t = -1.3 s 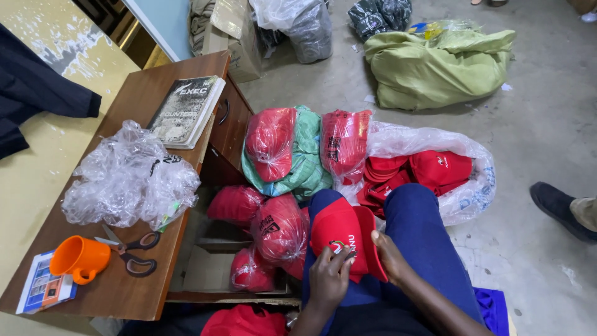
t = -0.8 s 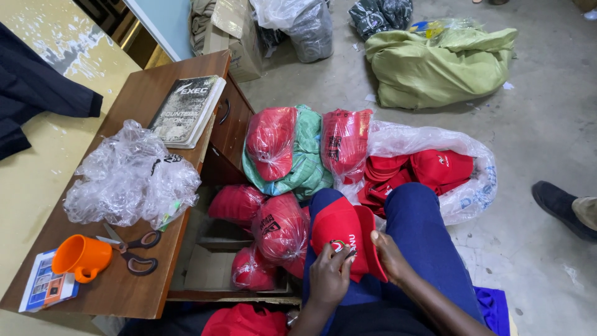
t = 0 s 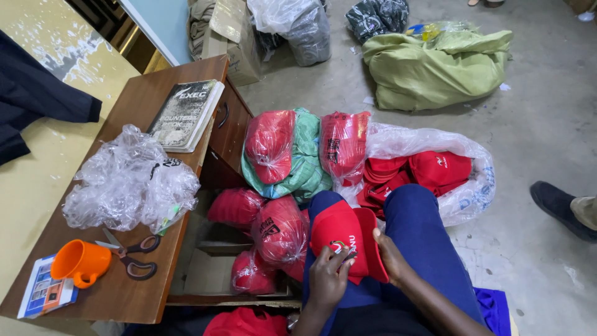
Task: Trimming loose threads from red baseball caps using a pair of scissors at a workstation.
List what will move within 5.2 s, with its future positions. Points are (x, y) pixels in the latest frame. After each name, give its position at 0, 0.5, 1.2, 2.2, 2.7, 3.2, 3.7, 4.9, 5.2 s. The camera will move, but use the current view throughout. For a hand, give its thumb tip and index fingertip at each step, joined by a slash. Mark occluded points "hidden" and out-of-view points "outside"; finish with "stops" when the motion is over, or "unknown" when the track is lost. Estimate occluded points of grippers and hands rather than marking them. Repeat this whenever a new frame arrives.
right hand: (373, 230)/(351, 233) (373, 231)/(353, 233) (372, 232)/(355, 240) (377, 229)/(354, 225) (376, 228)/(353, 229) (382, 224)/(355, 224) stops

